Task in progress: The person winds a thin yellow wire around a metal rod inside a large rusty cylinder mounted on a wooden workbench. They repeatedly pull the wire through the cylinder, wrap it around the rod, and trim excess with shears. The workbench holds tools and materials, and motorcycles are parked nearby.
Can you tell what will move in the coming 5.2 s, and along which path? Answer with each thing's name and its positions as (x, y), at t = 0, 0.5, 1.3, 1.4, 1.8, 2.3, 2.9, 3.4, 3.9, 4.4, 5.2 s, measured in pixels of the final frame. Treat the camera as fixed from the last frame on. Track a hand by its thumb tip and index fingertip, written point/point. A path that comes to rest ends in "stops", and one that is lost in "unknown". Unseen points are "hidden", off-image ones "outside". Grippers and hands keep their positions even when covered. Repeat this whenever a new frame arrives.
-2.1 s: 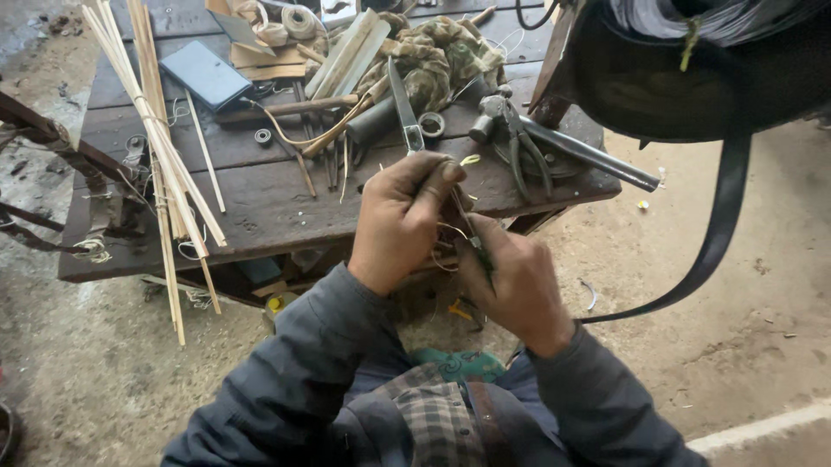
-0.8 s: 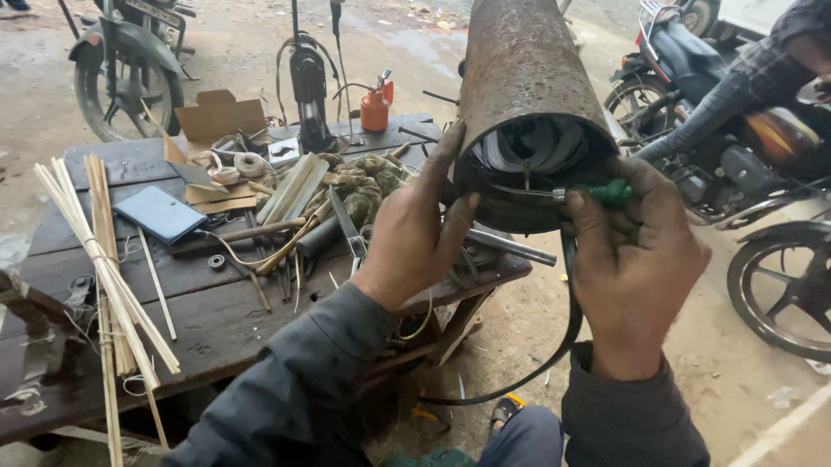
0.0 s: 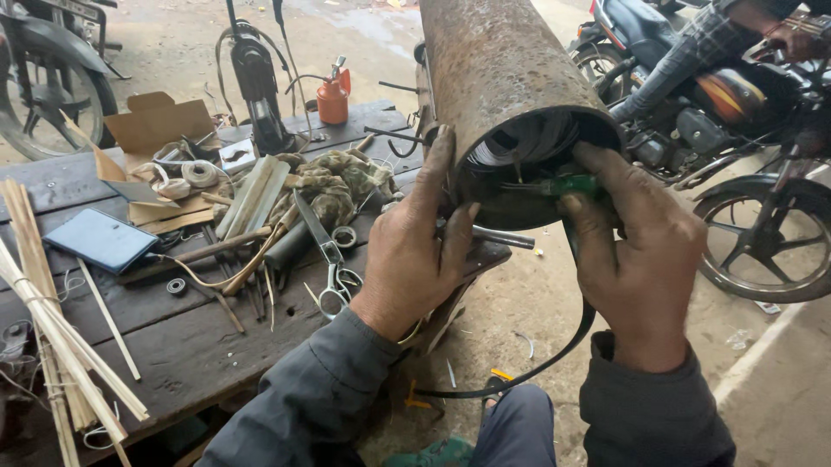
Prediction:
green-handled screwdriver: (552, 187) (539, 187) (498, 223) (481, 228) (483, 228) (467, 213) (486, 218) stops
thin yellow binding strip: (413, 332) (413, 333) (423, 332) (426, 332) (431, 332) (434, 334) (427, 359) (454, 296) (333, 349) (428, 310) (408, 321)
left hand: (466, 210)/(441, 128) (458, 213)/(430, 135) (437, 210)/(415, 134) (431, 209)/(408, 134) (420, 201)/(398, 131) (419, 198)/(396, 135) (372, 223)/(387, 199) (319, 239)/(309, 201) (395, 409)/(395, 377) (326, 372)/(331, 371) (338, 355)/(341, 348)
right hand: (572, 188)/(586, 146) (557, 188)/(576, 167) (473, 244)/(495, 219) (471, 250)/(492, 224) (471, 241)/(484, 217) (458, 237)/(467, 209) (444, 325)/(449, 283) (501, 326)/(488, 315) (424, 344)/(430, 333) (407, 369)/(396, 349) (388, 364)/(376, 325)

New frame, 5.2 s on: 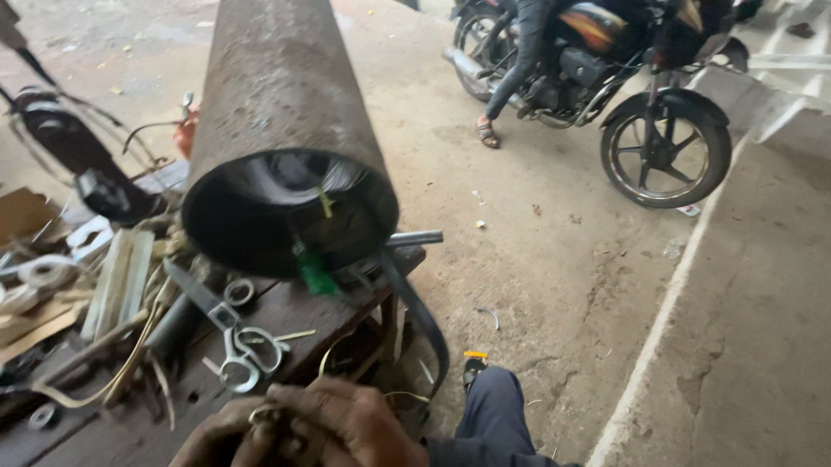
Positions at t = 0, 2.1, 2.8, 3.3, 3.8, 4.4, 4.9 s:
thin yellow binding strip: (325, 363) (442, 308) (449, 310) (466, 431) (377, 224) (352, 391) (346, 379)
right hand: (299, 427)/(275, 390) (485, 385)/(493, 367) (484, 389)/(498, 374) (482, 384)/(499, 369) (419, 258)/(425, 249) (366, 211)/(361, 192) (354, 213)/(358, 200)

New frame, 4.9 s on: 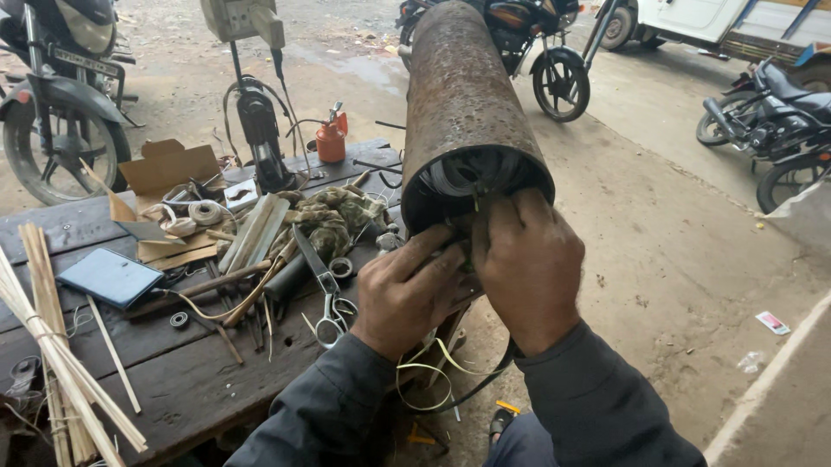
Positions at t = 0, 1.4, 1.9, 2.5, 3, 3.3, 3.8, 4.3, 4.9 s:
green-handled screwdriver: (461, 247) (461, 247) (463, 210) (436, 134) (330, 297) (314, 282) (296, 288) stops
thin yellow binding strip: (439, 357) (429, 358) (493, 202) (447, 353) (496, 241) (481, 255) (482, 250) (481, 255) (465, 283)
left hand: (456, 276)/(459, 249) (460, 281)/(451, 233) (474, 228)/(461, 197) (438, 148)/(446, 161) (359, 312)/(343, 286) (313, 291)/(308, 271) (298, 294)/(292, 263) (424, 250)/(431, 212) (428, 248)/(419, 221)
right hand: (481, 219)/(489, 209) (473, 205)/(479, 202) (512, 211)/(503, 185) (497, 211)/(493, 190) (500, 261)/(505, 223) (549, 264)/(547, 244) (550, 245)/(527, 238) (545, 237)/(523, 236) (470, 209)/(458, 185)

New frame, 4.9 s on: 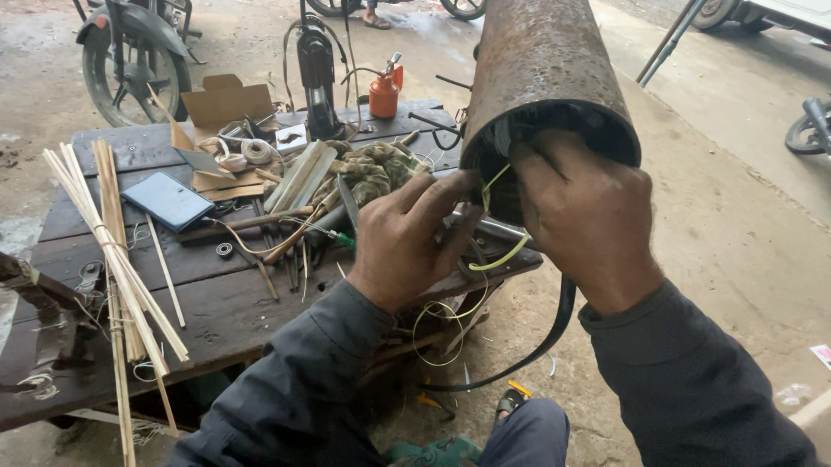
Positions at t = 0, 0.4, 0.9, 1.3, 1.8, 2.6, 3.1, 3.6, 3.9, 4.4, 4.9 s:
thin yellow binding strip: (509, 253) (505, 256) (501, 255) (483, 249) (478, 258) (483, 262) (500, 282) (495, 274) (529, 220) (515, 230) (504, 243)
left hand: (476, 212)/(473, 182) (481, 211)/(473, 192) (428, 254)/(427, 237) (450, 232)/(452, 228) (446, 152)/(448, 165) (466, 221)/(470, 229) (569, 148)/(546, 139) (456, 154)/(475, 168) (438, 222)/(452, 194) (447, 130)/(437, 114) (492, 207)/(481, 204)
right hand: (526, 178)/(518, 151) (523, 190)/(507, 163) (529, 220)/(553, 206) (510, 201)/(538, 204) (549, 157)/(533, 162) (587, 224)/(557, 227) (538, 242)/(519, 244) (522, 223)/(513, 239) (522, 240)/(522, 242) (496, 260)/(517, 230) (514, 267)/(502, 257)

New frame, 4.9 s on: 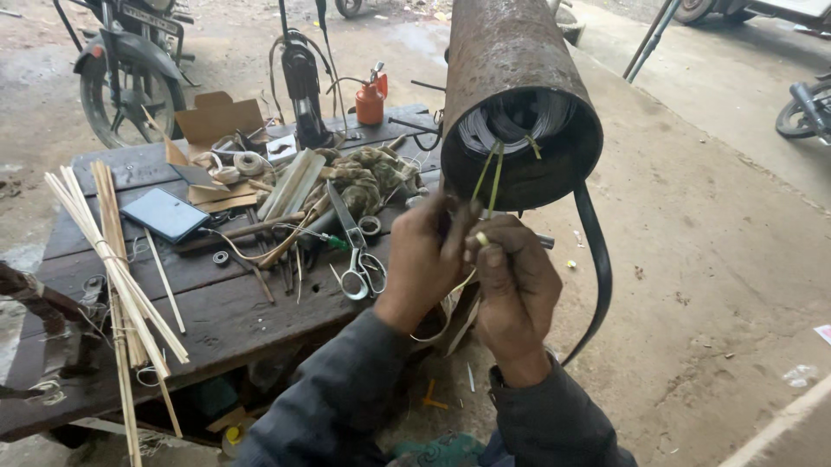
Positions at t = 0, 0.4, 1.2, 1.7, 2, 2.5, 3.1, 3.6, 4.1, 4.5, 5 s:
thin yellow binding strip: (483, 233) (469, 262) (484, 243) (472, 230) (445, 253) (415, 226) (440, 286) (471, 226) (494, 208) (509, 202) (549, 250)
left hand: (470, 200)/(460, 198) (508, 209)/(500, 209) (516, 175)/(516, 167) (467, 242)/(490, 210) (453, 232)/(459, 214) (465, 219)/(451, 211) (459, 221)/(454, 221) (460, 271)/(457, 267) (491, 276)/(511, 272) (519, 261)/(531, 264) (526, 241)/(541, 244)
right hand: (493, 255)/(482, 247) (492, 257)/(485, 258) (436, 308)/(445, 307) (424, 354)/(440, 333) (487, 237)/(478, 199) (479, 234)/(481, 217) (480, 185)/(460, 160) (504, 133)/(516, 127) (528, 222)/(517, 222) (566, 151)/(566, 144) (578, 120)/(583, 122)

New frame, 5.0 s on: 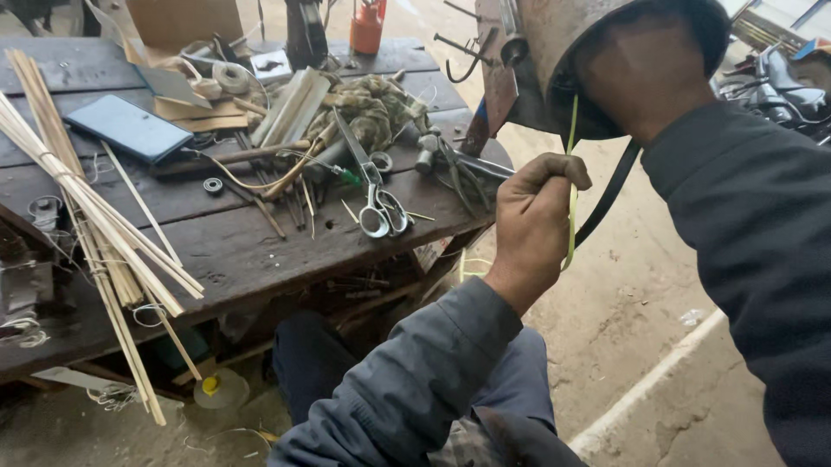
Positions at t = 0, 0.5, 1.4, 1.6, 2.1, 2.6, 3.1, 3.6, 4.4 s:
thin yellow binding strip: (573, 195) (565, 199) (553, 172) (549, 163) (557, 153) (571, 126) (623, 178) (544, 136) (568, 130)
left hand: (565, 181)/(584, 184) (553, 177)/(566, 147) (518, 170)/(540, 171) (524, 176)/(534, 156) (554, 167)/(554, 154) (475, 121)/(465, 108) (548, 196)/(543, 192) (550, 183)/(538, 174) (588, 185)/(579, 177)
right hand: (608, 68)/(611, 70) (621, 99)/(626, 91) (558, 215)/(558, 194) (554, 198)/(547, 172) (552, 184)/(550, 163) (633, 140)/(646, 132) (642, 180)/(621, 182) (595, 138)/(583, 123) (626, 78)/(633, 84)

